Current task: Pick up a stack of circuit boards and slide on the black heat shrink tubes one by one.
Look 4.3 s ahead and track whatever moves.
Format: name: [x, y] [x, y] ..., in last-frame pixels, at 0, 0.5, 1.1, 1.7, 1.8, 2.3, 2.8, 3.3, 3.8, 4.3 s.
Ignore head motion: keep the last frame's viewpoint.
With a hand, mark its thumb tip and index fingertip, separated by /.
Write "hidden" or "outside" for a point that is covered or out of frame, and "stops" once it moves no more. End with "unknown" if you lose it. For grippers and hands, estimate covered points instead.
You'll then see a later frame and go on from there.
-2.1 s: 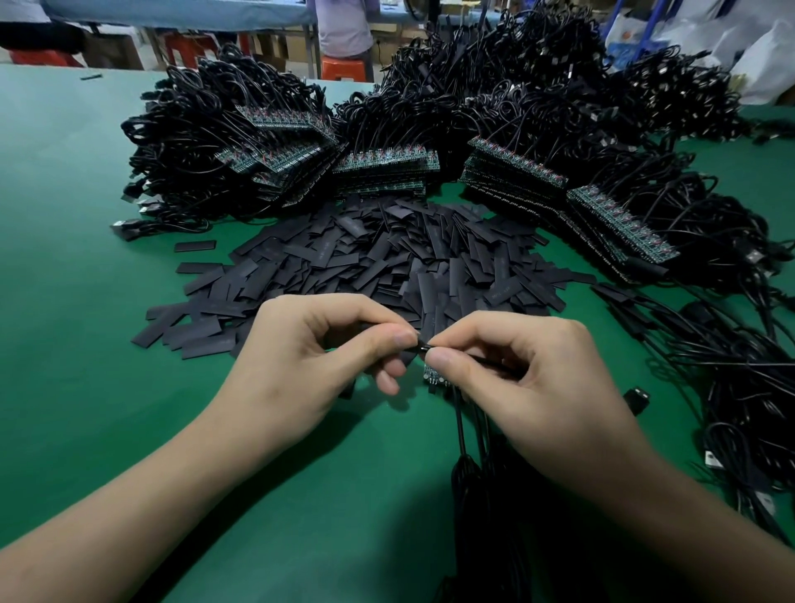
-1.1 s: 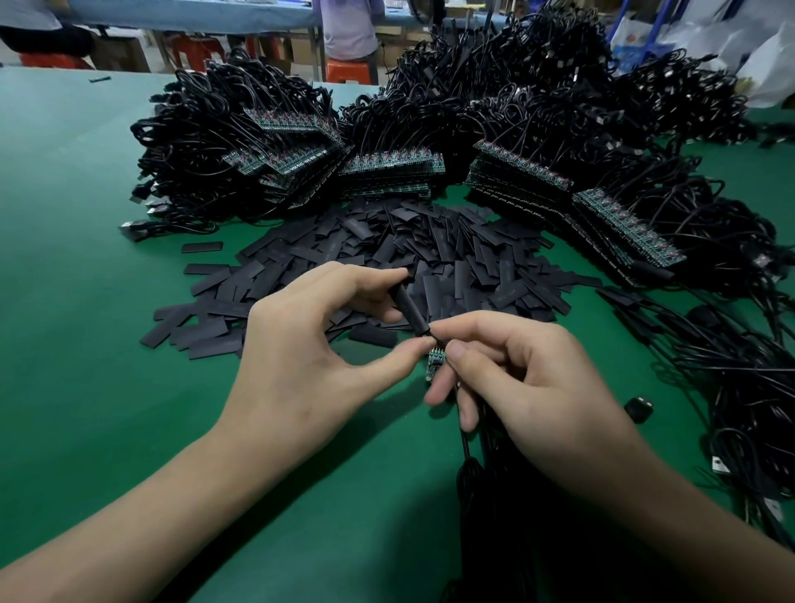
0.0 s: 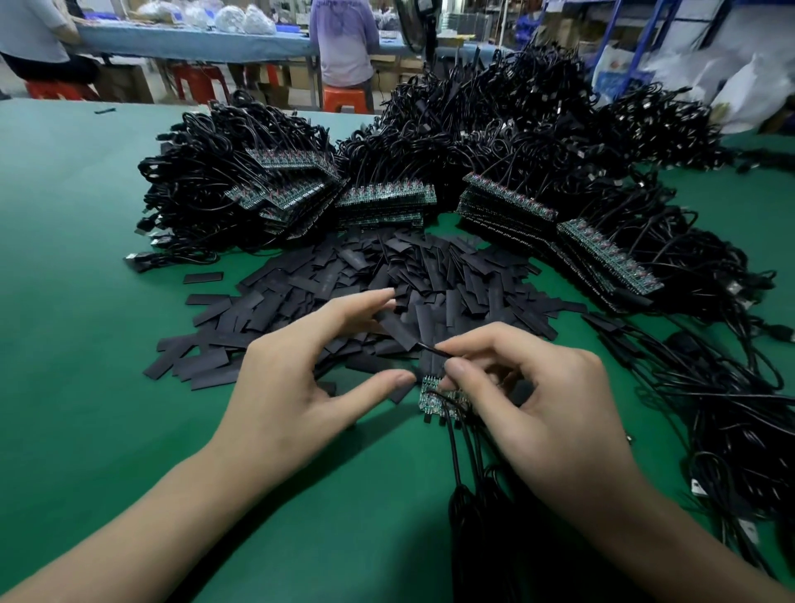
green circuit board strip with black USB cables: [441, 398] [441, 398] [437, 393] [460, 386] [458, 384] [454, 408] [433, 393] [447, 373] [437, 369] [426, 408]
black USB cable with small circuit board: [416, 342] [655, 168] hidden hidden hidden hidden hidden hidden hidden hidden
black heat shrink tube: [397, 331] [630, 152] hidden hidden hidden hidden hidden hidden hidden hidden
left hand: [411, 378]/[391, 292] [420, 396]/[401, 366] [422, 396]/[429, 365] [442, 403]/[432, 381] [440, 402]/[430, 381] [447, 421]/[439, 343] [403, 364]/[420, 351] [410, 373]/[410, 369] [416, 377]/[416, 383] [402, 351]/[407, 339]
right hand: [452, 362]/[442, 354] [709, 158]/[683, 157] [437, 384]/[464, 393] [458, 349]/[492, 394] [459, 348]/[481, 383] [441, 394]/[439, 365] [426, 404]/[433, 373] [438, 386]/[454, 370] [422, 381]/[420, 369] [416, 377]/[412, 357]

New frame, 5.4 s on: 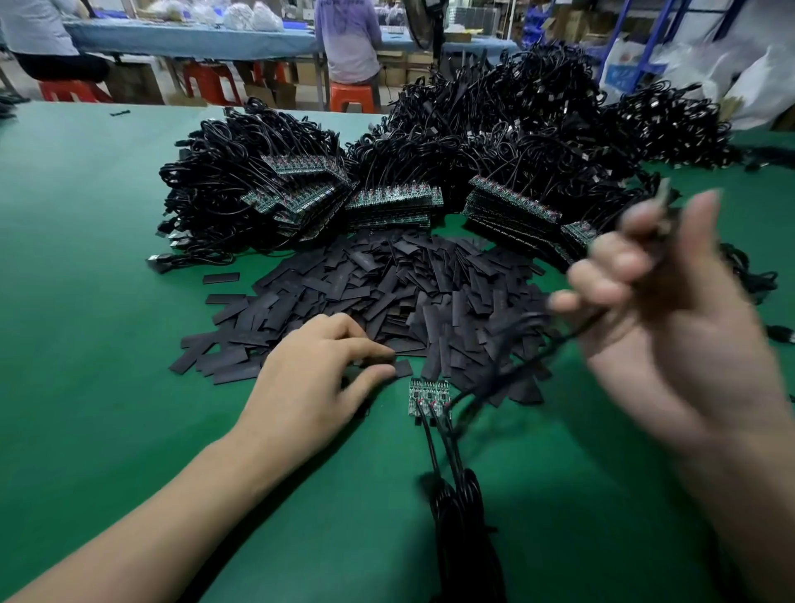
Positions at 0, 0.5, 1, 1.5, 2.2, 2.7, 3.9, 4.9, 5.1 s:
black USB cable with small circuit board: [662, 205] [466, 345] [440, 359] [443, 370] [437, 382] [435, 390] [433, 382] [421, 361] [421, 354]
black heat shrink tube: [395, 369] [398, 365] [417, 375] [403, 365] [403, 374] [415, 388] [415, 380] [406, 351] [412, 342]
left hand: [397, 368]/[396, 350] [398, 364]/[395, 363] [433, 392]/[426, 369] [408, 375]/[409, 352] [407, 383]/[407, 360] [423, 398]/[429, 373] [426, 387]/[432, 365] [422, 372]/[410, 322] [426, 375]/[408, 313]
right hand: [689, 199]/[626, 222] [464, 347]/[479, 391] [441, 360]/[432, 385] [454, 354]/[445, 394] [447, 376]/[444, 402] [435, 382]/[441, 412] [446, 377]/[435, 389] [446, 376]/[432, 380] [444, 373]/[427, 377]

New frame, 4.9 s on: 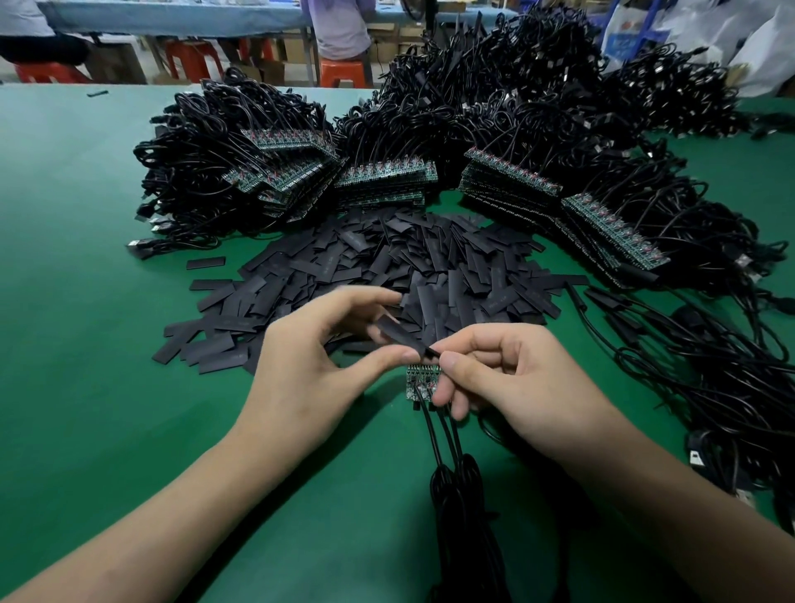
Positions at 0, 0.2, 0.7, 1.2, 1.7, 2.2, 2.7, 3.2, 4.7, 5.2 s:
green circuit board strip with black USB cables: [424, 382] [424, 382] [424, 382] [424, 382] [425, 385] [425, 358] [423, 365] [431, 363] [434, 344] [434, 344]
black USB cable with small circuit board: [416, 343] [416, 336] [411, 339] [517, 238] hidden hidden hidden hidden hidden hidden
black heat shrink tube: [400, 333] [406, 324] [405, 326] [506, 228] hidden hidden hidden hidden hidden hidden
black USB cable with small circuit board: hidden hidden hidden hidden hidden hidden hidden [402, 320] hidden [419, 331]
black heat shrink tube: hidden hidden hidden hidden hidden hidden hidden [346, 394] [355, 397] [401, 378]
left hand: [417, 354]/[403, 302] [421, 358]/[401, 293] [414, 359]/[400, 293] [421, 366]/[419, 328] [441, 426]/[416, 365] [424, 379]/[417, 362] [410, 372]/[418, 363] [400, 330]/[401, 310] [365, 401]/[353, 387] [410, 372]/[409, 365]
right hand: [442, 358]/[428, 363] [440, 355]/[422, 360] [435, 364]/[415, 351] [548, 257]/[525, 251] [505, 311]/[505, 326] [425, 362]/[428, 371] [418, 364]/[414, 371] [401, 371]/[401, 360] unknown

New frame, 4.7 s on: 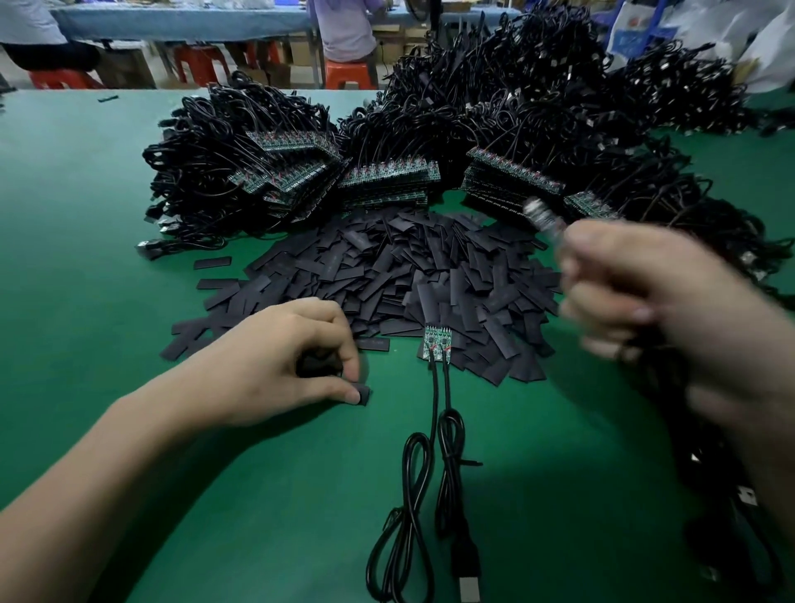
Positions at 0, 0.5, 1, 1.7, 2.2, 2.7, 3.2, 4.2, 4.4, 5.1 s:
black USB cable with small circuit board: hidden [420, 329] [441, 314] [428, 355] [432, 380] [425, 358] [435, 355] [423, 357] [415, 340] [407, 337]
black heat shrink tube: [358, 393] [402, 375] [399, 339] [393, 347] [406, 380] [391, 357] [395, 361] [395, 356] [394, 329] [393, 324]
left hand: [367, 398]/[356, 384] [411, 369]/[411, 362] [398, 353]/[401, 329] [394, 355]/[398, 340] [413, 388]/[418, 361] [404, 362]/[413, 343] [409, 366]/[419, 347] [411, 362]/[416, 340] [398, 344]/[388, 299] [416, 356]/[400, 295]

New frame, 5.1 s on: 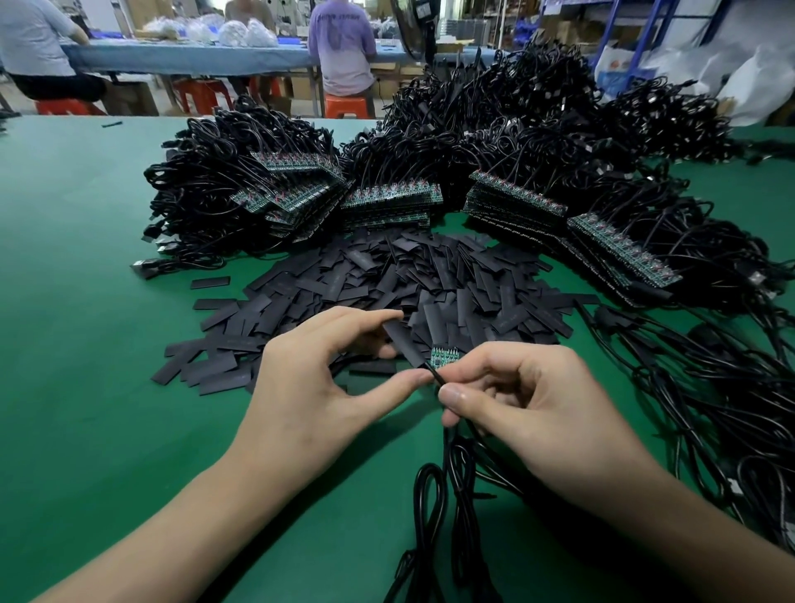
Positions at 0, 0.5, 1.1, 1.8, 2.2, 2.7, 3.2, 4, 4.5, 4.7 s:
green circuit board strip with black USB cables: [445, 358] [445, 358] [445, 358] [431, 330] [417, 354] [434, 377] [429, 380] [421, 361] [352, 357] [350, 375]
black USB cable with small circuit board: hidden hidden hidden hidden hidden hidden hidden [445, 370] [475, 341] [464, 337]
left hand: [429, 377]/[409, 313] [422, 377]/[412, 307] [389, 367]/[391, 357] [439, 377]/[418, 385] [415, 358]/[407, 374] [432, 380]/[434, 395] [422, 381]/[430, 393] [426, 360]/[423, 377] [371, 352]/[387, 339] [397, 360]/[395, 350]
right hand: [440, 392]/[431, 375] [443, 392]/[441, 395] [594, 300]/[608, 299] [444, 400]/[450, 392] [437, 393]/[444, 390] [442, 373]/[446, 389] [443, 376]/[442, 387] [444, 365]/[445, 378] [479, 324]/[473, 353] [458, 346]/[458, 359]

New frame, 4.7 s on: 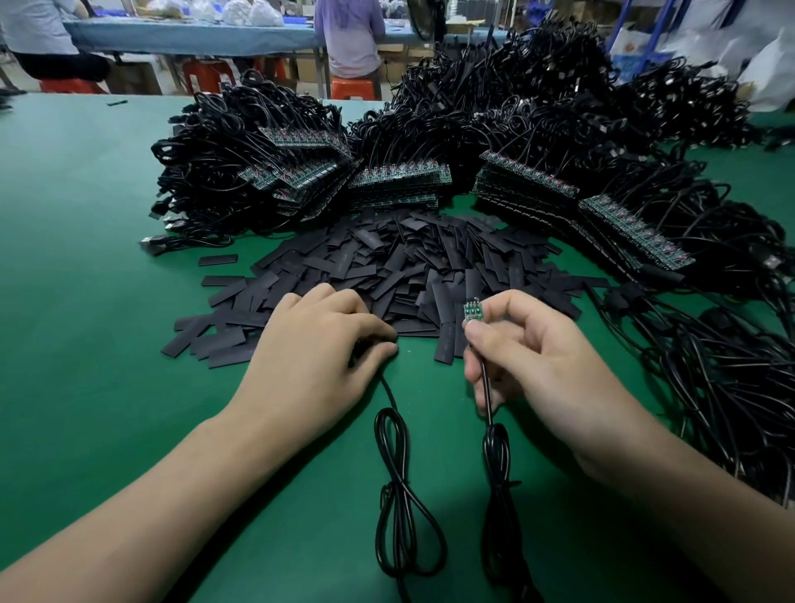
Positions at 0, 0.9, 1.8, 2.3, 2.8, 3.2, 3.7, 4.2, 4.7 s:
black USB cable with small circuit board: [473, 315] [453, 329] [463, 332] [454, 350] [450, 369] [447, 377] [450, 386] [443, 370] [444, 374]
black heat shrink tube: hidden [384, 367] [422, 335] [415, 337] [411, 359] [411, 363] [409, 376] [412, 360] [418, 366]
left hand: [404, 337]/[402, 328] [390, 352]/[384, 347] [422, 345]/[418, 319] [419, 346]/[417, 325] [414, 364]/[419, 341] [418, 371]/[429, 347] [424, 400]/[430, 365] [430, 372]/[430, 347] [433, 375]/[438, 352]
right hand: [466, 323]/[466, 337] [449, 343]/[450, 349] [465, 331]/[441, 358] [463, 347]/[454, 356] [455, 358]/[456, 352] [454, 367]/[453, 361] [455, 371]/[452, 362] [448, 373]/[454, 395] [448, 376]/[445, 399]

